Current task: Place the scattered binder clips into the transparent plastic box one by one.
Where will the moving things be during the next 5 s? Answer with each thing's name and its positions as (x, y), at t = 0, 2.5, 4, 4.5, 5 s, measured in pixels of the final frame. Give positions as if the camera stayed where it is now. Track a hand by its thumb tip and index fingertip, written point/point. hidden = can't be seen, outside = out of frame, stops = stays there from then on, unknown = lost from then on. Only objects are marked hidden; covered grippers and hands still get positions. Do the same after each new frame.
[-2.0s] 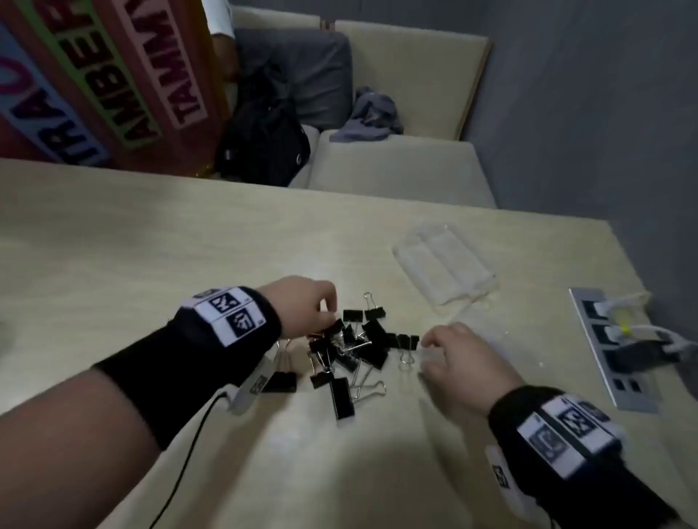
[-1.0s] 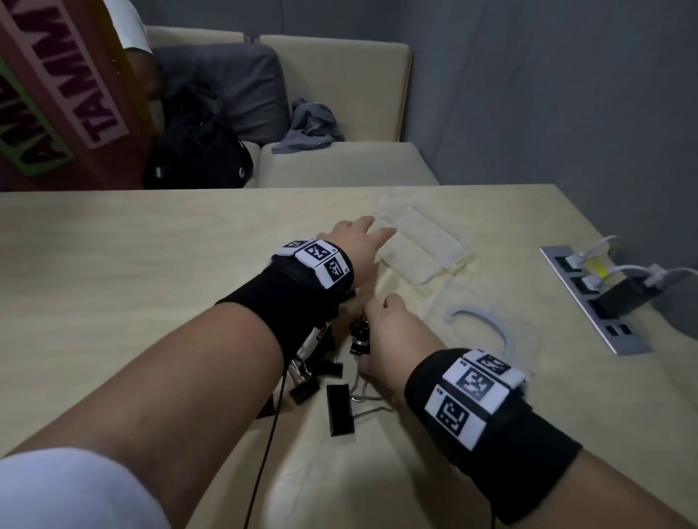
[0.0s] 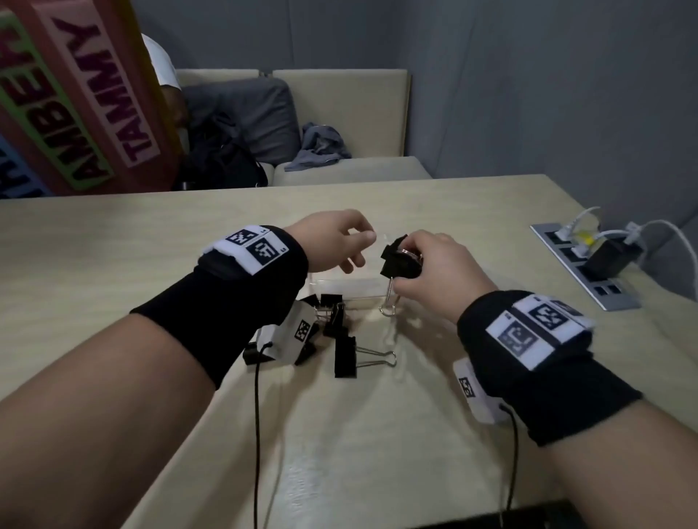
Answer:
bunch of large black binder clips: (399, 262) (337, 287) (337, 287) hidden hidden
large black binder clip: (346, 357) (346, 357) (358, 325) (360, 272) (373, 272)
large black binder clip: (257, 354) (257, 354) (263, 358) (288, 289) (338, 285)
left hand: (375, 233)/(375, 239) (323, 286)/(303, 265) (244, 375)/(258, 336) (274, 293)/(265, 291) (342, 289)/(304, 289)
right hand: (394, 279)/(398, 248) (366, 250)/(371, 250) (333, 352)/(360, 327) (335, 283)/(364, 270) (372, 277)/(375, 263)

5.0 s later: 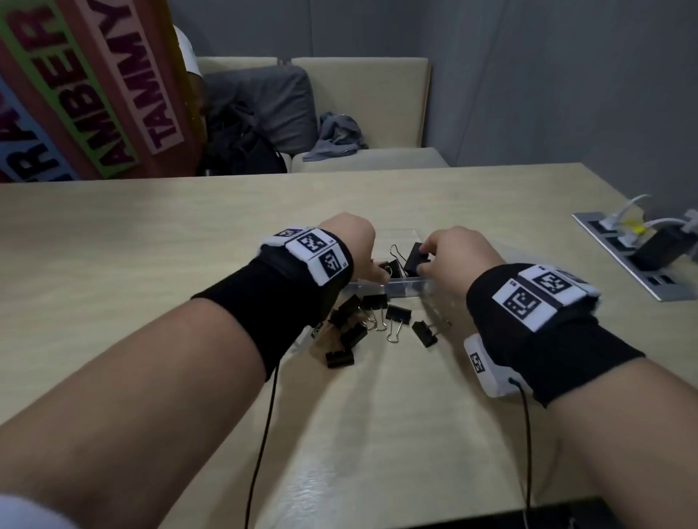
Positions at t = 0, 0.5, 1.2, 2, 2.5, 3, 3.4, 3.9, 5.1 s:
transparent plastic box: (390, 267) (390, 267) (372, 279) (369, 282) (389, 268) (374, 266) (370, 271) (377, 285) (372, 311)
bunch of small black binder clips: (398, 314) (398, 314) (398, 314) (398, 314) (398, 314) (381, 314) (394, 315) (435, 296) (345, 281)
left hand: (391, 273)/(353, 272) (375, 273)/(346, 272) (359, 259)/(362, 248) (356, 291)/(351, 255) (366, 276)/(360, 246) (339, 271)/(320, 248) (308, 277)/(325, 261) (352, 301)/(322, 283) (312, 350)/(308, 302)
right hand: (421, 262)/(421, 248) (441, 263)/(419, 247) (385, 256)/(400, 256) (387, 259)/(382, 262) (400, 314)/(412, 295) (387, 333)/(387, 299) (391, 327)/(401, 301) (451, 297)/(438, 285) (359, 274)/(348, 269)

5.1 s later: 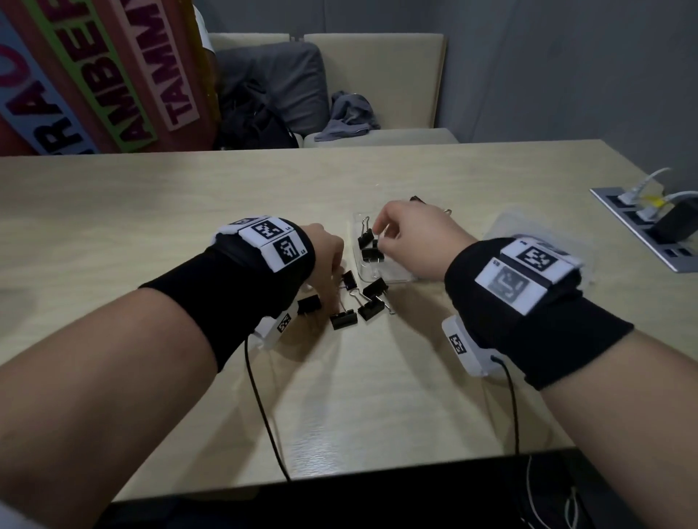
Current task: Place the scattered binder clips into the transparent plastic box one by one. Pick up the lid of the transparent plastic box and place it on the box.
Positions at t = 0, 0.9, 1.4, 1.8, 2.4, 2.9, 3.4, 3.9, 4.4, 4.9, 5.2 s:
transparent plastic box: (382, 249) (382, 249) (382, 249) (382, 249) (382, 249) (382, 249) (382, 249) (416, 266) (411, 279) (434, 283) (434, 283)
pair of small black binder clips: (373, 298) (362, 312) (369, 297) (374, 239) (377, 247) (377, 247) hidden hidden hidden hidden hidden
small black binder clip: (344, 320) (344, 320) (344, 320) (344, 320) (344, 320) (363, 338) (391, 237) hidden hidden hidden hidden
small black binder clip: (349, 280) (349, 280) (349, 280) (349, 280) (349, 280) (355, 284) (343, 264) (380, 242) hidden hidden hidden
small black binder clip: (310, 304) (290, 295) (292, 296) (291, 297) hidden hidden hidden hidden hidden hidden hidden
left hand: (337, 310)/(331, 268) (309, 311)/(321, 274) (313, 287)/(305, 274) (313, 296)/(301, 286) (390, 229)/(393, 201) (344, 295)/(348, 274) (341, 265)/(318, 266) (377, 239)/(380, 232) (363, 232)/(347, 232) (381, 233)/(367, 211) (420, 283)/(416, 230)
right hand: (383, 237)/(373, 234) (361, 322)/(359, 295) (365, 318)/(363, 288) (369, 249)/(374, 226) (381, 308)/(393, 303) (355, 338)/(355, 314) (379, 240)/(389, 228) (421, 270)/(415, 280) (410, 293)/(417, 297) (443, 265)/(433, 269) (531, 276)/(523, 265)

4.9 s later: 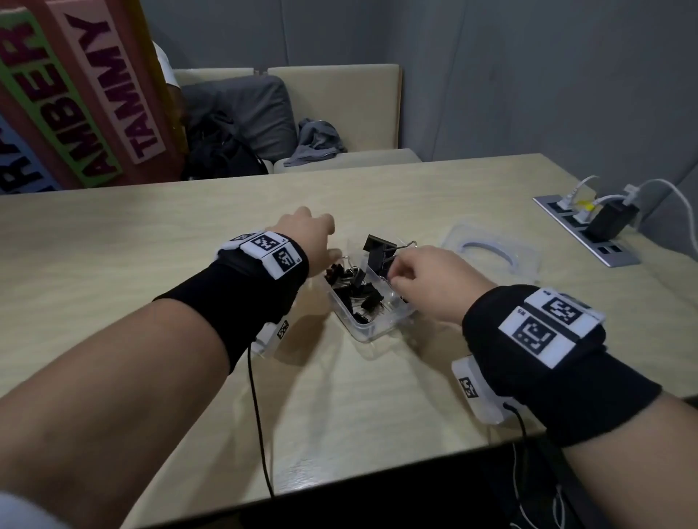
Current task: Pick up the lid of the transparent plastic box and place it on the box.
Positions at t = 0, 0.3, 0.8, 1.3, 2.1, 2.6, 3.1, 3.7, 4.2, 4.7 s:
transparent lid with handle: (491, 255) (491, 255) (491, 255) (491, 255) (491, 255) (481, 257) (481, 260) (480, 260) (478, 245) (370, 243)
left hand: (341, 250)/(327, 231) (379, 294)/(374, 245) (395, 284)/(391, 238) (391, 279)/(387, 239) (357, 268)/(360, 227) (384, 252)/(375, 245) (383, 235)/(370, 229) (367, 239)/(358, 244) (356, 221)/(364, 209) (305, 210)/(315, 205)
right hand: (397, 275)/(390, 280) (479, 280)/(474, 270) (416, 274)/(396, 267) (402, 277)/(382, 280) (463, 296)/(490, 278) (474, 282)/(482, 281) (477, 288)/(485, 286) (475, 288)/(482, 284) (476, 270)/(477, 267) (388, 273)/(380, 259)

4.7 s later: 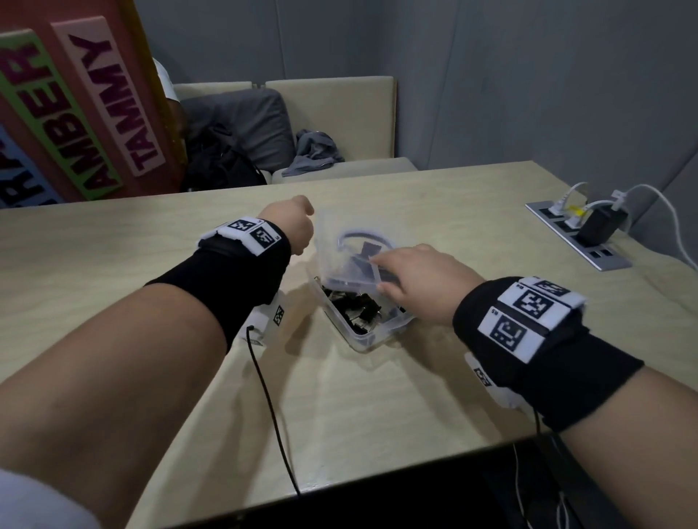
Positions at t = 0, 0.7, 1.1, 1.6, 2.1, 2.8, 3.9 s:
transparent lid with handle: (363, 251) (360, 285) (361, 291) (363, 290) (368, 236) (370, 272) (377, 286)
left hand: (301, 219)/(310, 214) (330, 264)/(328, 241) (320, 262)/(331, 248) (318, 259)/(335, 245) (316, 220)/(316, 209) (337, 237)/(328, 219) (346, 255)/(353, 237)
right hand: (382, 280)/(374, 266) (381, 292)/(377, 284) (367, 292)/(371, 281) (368, 294)/(379, 277) (405, 245)/(426, 268) (425, 254)/(418, 262) (434, 285)/(433, 294)

